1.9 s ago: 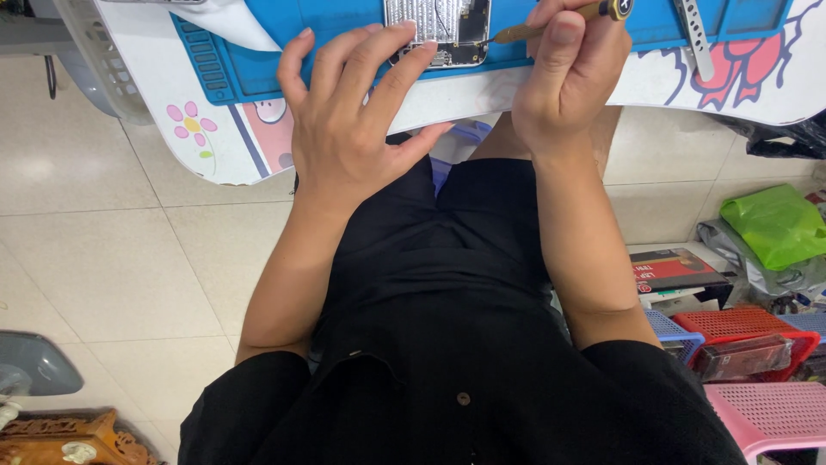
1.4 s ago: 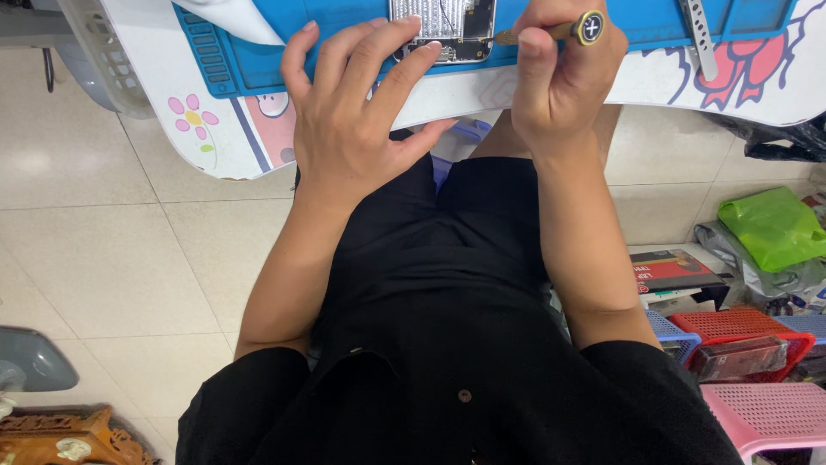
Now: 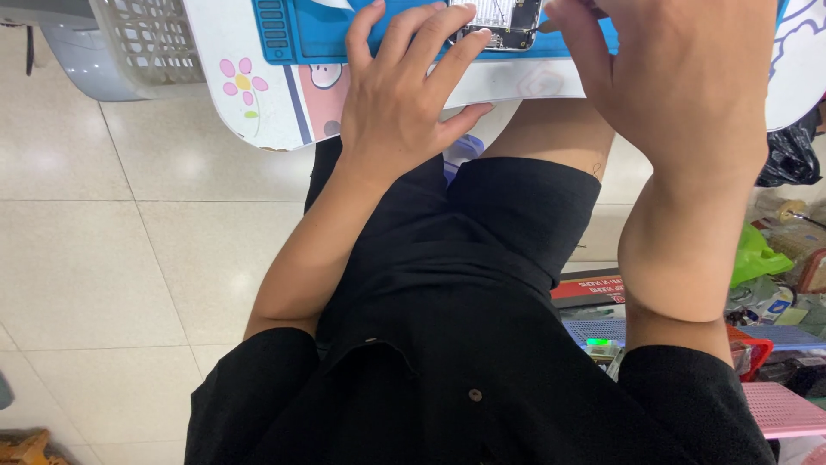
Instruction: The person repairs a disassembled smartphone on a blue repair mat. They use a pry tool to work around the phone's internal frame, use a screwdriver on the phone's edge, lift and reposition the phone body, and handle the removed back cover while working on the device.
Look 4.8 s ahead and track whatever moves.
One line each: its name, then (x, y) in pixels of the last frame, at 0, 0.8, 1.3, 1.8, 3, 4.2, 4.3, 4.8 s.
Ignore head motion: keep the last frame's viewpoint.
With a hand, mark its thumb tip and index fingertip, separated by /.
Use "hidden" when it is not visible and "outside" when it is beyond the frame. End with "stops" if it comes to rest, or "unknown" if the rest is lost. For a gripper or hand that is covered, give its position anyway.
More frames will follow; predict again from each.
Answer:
open silver phone body with flex cable: (501, 13) (497, 15) (495, 5) outside outside outside stops
right hand: (593, 34)/(595, 15) (586, 42)/(594, 14) (583, 32)/(578, 16) (552, 35)/(570, 5) (561, 8)/outside (572, 26)/(580, 3) (572, 33)/outside (560, 39)/outside

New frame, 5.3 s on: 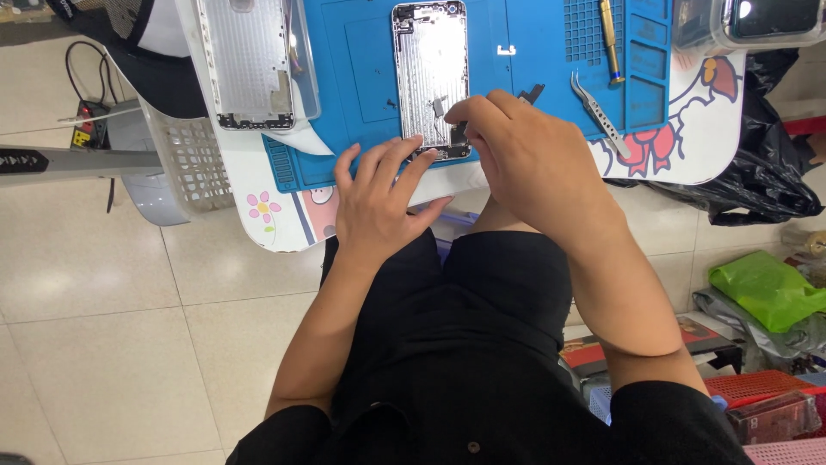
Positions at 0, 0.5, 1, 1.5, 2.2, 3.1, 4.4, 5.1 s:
gold precision screwdriver: hidden (503, 132) (535, 133) (500, 119) (435, 71) (424, 65) (470, 74) (500, 95)
left hand: (446, 198)/(432, 154) (445, 198)/(431, 153) (444, 199)/(430, 152) (426, 177)/(406, 144) (391, 119)/(356, 73) (384, 99)/(379, 60) (382, 102)/(371, 70) (381, 102)/(368, 64)
right hand: (469, 139)/(459, 118) (490, 145)/(470, 114) (524, 137)/(537, 102) (500, 120)/(512, 98) (441, 68)/(443, 48) (428, 65)/(430, 44) (477, 71)/(484, 53) (511, 94)/(524, 84)

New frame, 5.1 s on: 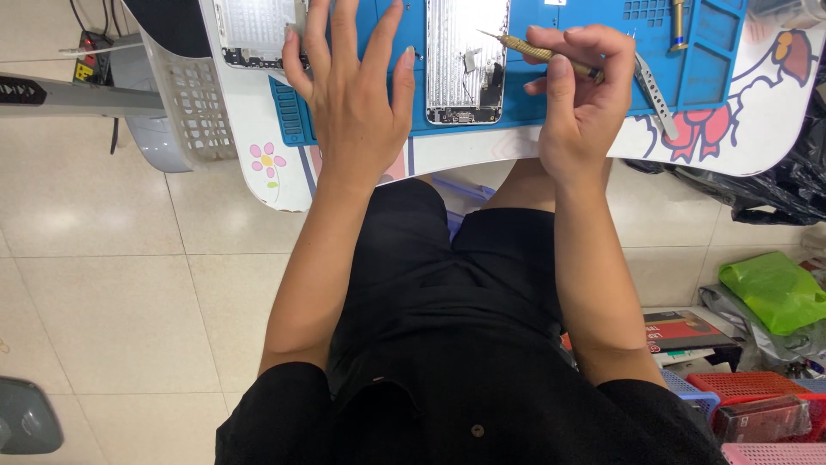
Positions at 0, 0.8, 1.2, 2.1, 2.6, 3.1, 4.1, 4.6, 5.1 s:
gold precision screwdriver: (545, 56) (558, 94) (564, 83) (543, 86) (555, 90) (546, 90) stops
open silver phone body with flex cable: (466, 46) (466, 46) (466, 59) (465, 73) (463, 83) (463, 85) (455, 86) stops
left hand: (408, 54)/(397, 8) (431, 130)/(428, 96) (435, 137)/(432, 104) (438, 137)/(431, 95) (435, 132)/(442, 104) (455, 135)/(454, 111) (467, 125)/(446, 101) stops
right hand: (557, 56)/(574, 43) (586, 70)/(589, 71) (540, 72)/(593, 57) (542, 94)/(561, 80) (577, 91)/(569, 82) (562, 94)/(556, 84) (555, 91)/(549, 81) stops

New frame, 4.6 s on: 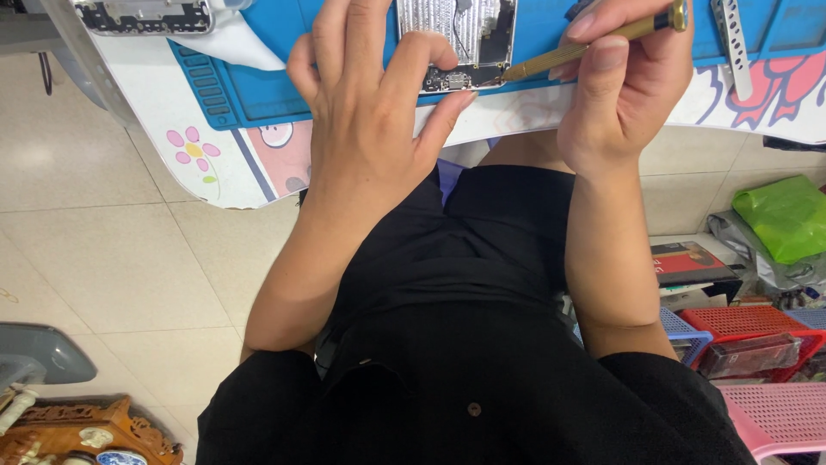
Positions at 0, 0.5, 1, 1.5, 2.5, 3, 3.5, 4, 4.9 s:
gold precision screwdriver: (583, 49) (583, 49) (581, 52) (584, 51) (717, 22) (732, 19) (746, 15) (721, 28) (721, 28)
curved metal tweezers: (733, 37) (733, 37) (733, 37) (733, 37) hidden hidden (743, 26) (758, 40) (506, 115)
open silver phone body with flex cable: (457, 26) (457, 29) (458, 31) (456, 33) (458, 18) outside outside outside (453, 19)
left hand: (471, 99)/(442, 66) (472, 99)/(444, 62) (475, 98)/(443, 65) (473, 102)/(443, 67) (442, 112)/(429, 86) (446, 112)/(429, 89) (447, 115)/(431, 92) (441, 118)/(432, 92) (464, 164)/(437, 105)
right hand: (609, 53)/(601, 26) (606, 52)/(598, 26) (610, 51)/(599, 27) (616, 52)/(604, 27) (718, 26)/(682, 43) (688, 45)/outside (737, 46)/(779, 16) (769, 92)/(817, 44) (571, 154)/(591, 118)

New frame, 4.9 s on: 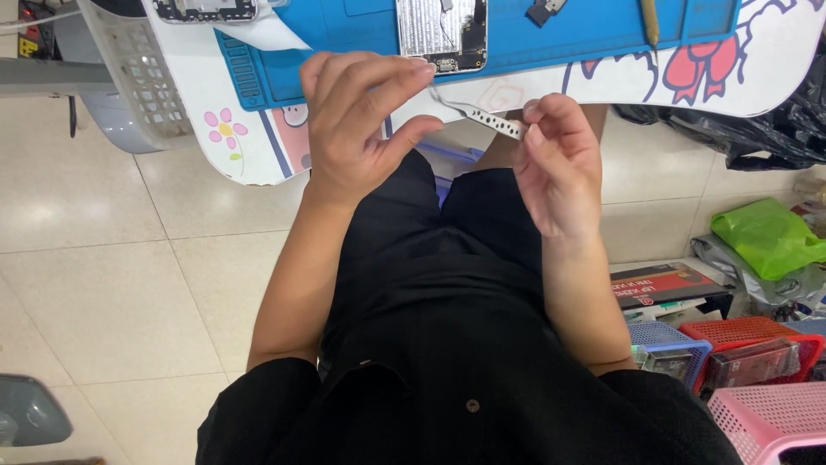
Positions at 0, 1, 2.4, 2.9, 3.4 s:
curved metal tweezers: (483, 116) (446, 104) (453, 12) (450, 26) (447, 37)
open silver phone body with flex cable: (441, 21) (441, 21) (442, 60) (442, 53) (447, 42)
left hand: (450, 126)/(427, 70) (427, 141)/(410, 100) (413, 91)/(390, 31) stops
right hand: (536, 131)/(548, 101) (458, 112)/(456, 94) (427, 58)/(426, 50) unknown

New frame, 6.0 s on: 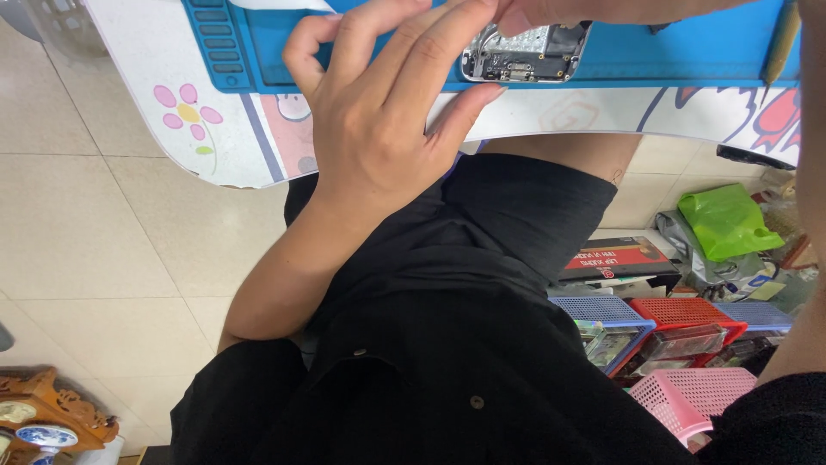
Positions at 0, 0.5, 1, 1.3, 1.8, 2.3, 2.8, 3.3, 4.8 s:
curved metal tweezers: hidden (496, 42) (493, 40) (503, 30) (504, 35) (504, 37) (502, 38) hidden (663, 52)
open silver phone body with flex cable: (532, 39) (529, 48) (526, 48) (531, 43) (531, 45) (531, 47) (530, 48) (554, 34) (556, 21)
left hand: (484, 88)/(483, 3) (486, 86)/(485, 0) (480, 85)/(482, 5) (482, 85)/(481, 7) (480, 84)/(479, 7) (481, 84)/(480, 7) (479, 83)/(479, 12) (493, 89)/(499, 49) (499, 70)/(496, 59)

